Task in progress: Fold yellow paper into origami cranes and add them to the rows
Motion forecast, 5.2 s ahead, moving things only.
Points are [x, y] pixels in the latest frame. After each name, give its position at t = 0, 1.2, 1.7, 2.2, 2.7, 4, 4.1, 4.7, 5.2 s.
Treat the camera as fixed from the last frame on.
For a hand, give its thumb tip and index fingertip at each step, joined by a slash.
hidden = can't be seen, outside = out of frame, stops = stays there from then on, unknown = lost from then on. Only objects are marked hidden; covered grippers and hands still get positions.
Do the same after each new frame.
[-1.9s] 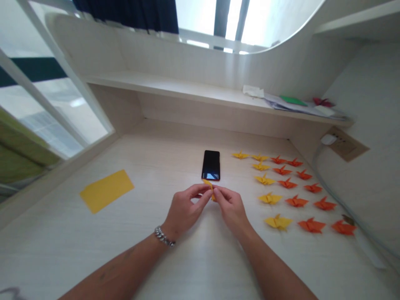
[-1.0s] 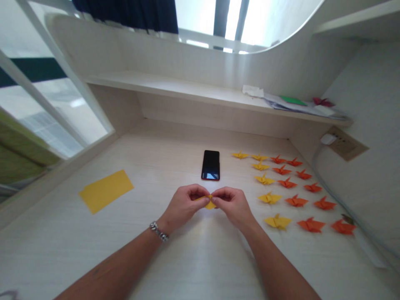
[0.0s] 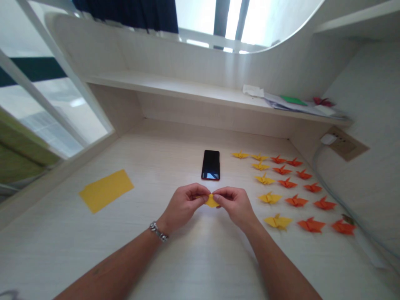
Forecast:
folded yellow paper: [211, 201] [209, 204] [209, 203] [209, 192] [212, 190] [210, 199] [210, 199] [210, 203] [213, 203]
left hand: [209, 198]/[211, 195] [208, 198]/[204, 192] [209, 198]/[209, 186] [210, 195]/[210, 189] [209, 194]/[206, 188] [210, 198]/[211, 197] stops

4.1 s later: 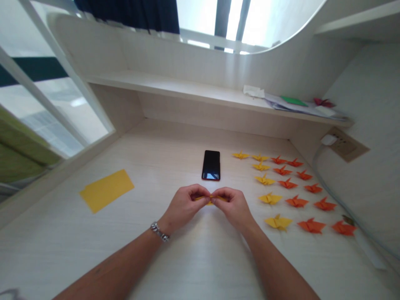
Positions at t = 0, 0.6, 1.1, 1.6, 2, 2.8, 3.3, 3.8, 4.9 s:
folded yellow paper: [211, 199] [211, 203] [214, 203] [211, 202] [211, 205] [208, 191] [210, 194] [211, 200] [211, 203]
left hand: [211, 198]/[212, 197] [210, 200]/[212, 199] [209, 200]/[212, 200] [209, 201]/[211, 198] [213, 201]/[209, 197] [206, 191]/[205, 188] [205, 191]/[206, 183] [212, 199]/[213, 198] [210, 200]/[212, 198]
right hand: [212, 200]/[211, 196] [213, 200]/[212, 197] [215, 195]/[213, 196] [214, 198]/[214, 195] [213, 201]/[214, 196] [212, 196]/[208, 190] [214, 192]/[211, 190] [213, 199]/[212, 196] [214, 200]/[211, 198]

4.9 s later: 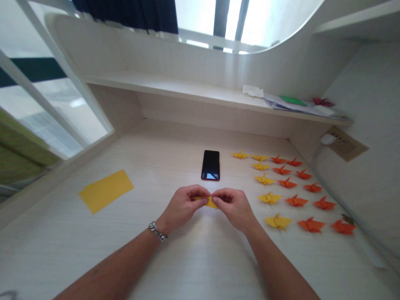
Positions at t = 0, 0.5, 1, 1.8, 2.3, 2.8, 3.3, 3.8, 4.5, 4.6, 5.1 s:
folded yellow paper: [210, 203] [210, 204] [211, 205] [213, 188] stops
left hand: [209, 200]/[211, 198] [210, 199]/[210, 195] [209, 201]/[208, 197] [214, 198]/[214, 194] [210, 193]/[209, 192] stops
right hand: [214, 200]/[210, 198] [214, 200]/[214, 196] [214, 201]/[211, 195] [219, 189]/[220, 187] [217, 191]/[215, 189] [217, 191]/[215, 189] [214, 192]/[212, 192] [213, 192]/[211, 192] [215, 193]/[212, 191] stops

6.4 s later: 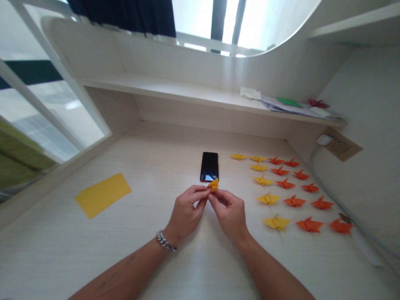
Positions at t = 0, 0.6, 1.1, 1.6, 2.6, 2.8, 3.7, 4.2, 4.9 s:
folded yellow paper: [213, 186] [217, 187] [213, 189] [212, 191] [209, 196] [209, 197] [211, 205] [211, 207] [213, 200]
left hand: [207, 198]/[215, 192] [211, 200]/[214, 193] [209, 197]/[213, 192] [209, 197]/[212, 191] [210, 195]/[210, 188] [210, 195]/[212, 191] [215, 199]/[216, 200] [216, 202]/[218, 203] [216, 205]/[219, 200]
right hand: [213, 197]/[210, 190] [219, 189]/[217, 188] [215, 192]/[212, 189] [215, 194]/[211, 189] [212, 196]/[210, 194] stops

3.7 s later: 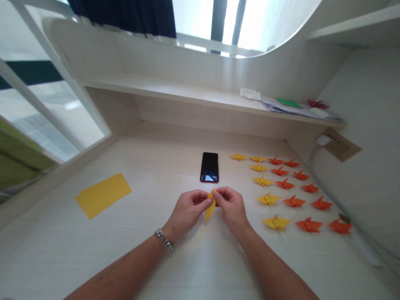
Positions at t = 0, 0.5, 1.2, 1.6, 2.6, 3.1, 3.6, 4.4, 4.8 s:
folded yellow paper: [211, 205] [211, 207] [213, 200] [209, 197] [209, 189] [209, 191] [211, 195] [211, 200] [211, 199]
left hand: [214, 200]/[216, 200] [216, 202]/[217, 203] [215, 206]/[219, 200] [207, 195]/[205, 186] [211, 198]/[208, 191] [209, 196]/[207, 190] [210, 198]/[209, 195] [210, 201]/[211, 200] [210, 199]/[212, 197]

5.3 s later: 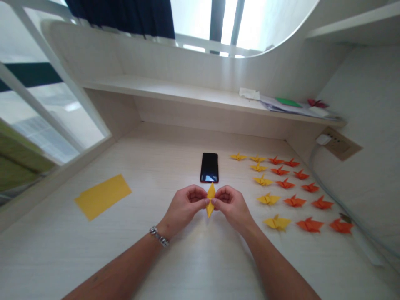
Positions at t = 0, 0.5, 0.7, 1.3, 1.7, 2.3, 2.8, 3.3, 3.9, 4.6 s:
folded yellow paper: [211, 200] [210, 196] [209, 194] [208, 189] [208, 194] [211, 199] [210, 205] [211, 205] [209, 210] [210, 196]
left hand: [211, 200]/[208, 197] [210, 199]/[204, 194] [208, 196]/[202, 192] [208, 196]/[205, 191] [210, 197]/[209, 191] [211, 201]/[211, 198] [208, 202]/[210, 199] [211, 200]/[210, 198] [210, 202]/[207, 197] [211, 199]/[211, 200]
right hand: [212, 201]/[216, 198] [208, 202]/[216, 197] [209, 199]/[217, 194] [211, 197]/[208, 190] [212, 196]/[210, 197] [211, 200]/[212, 197] [215, 198]/[214, 198] [213, 201]/[216, 198] [212, 203]/[212, 198] [211, 199]/[212, 196]

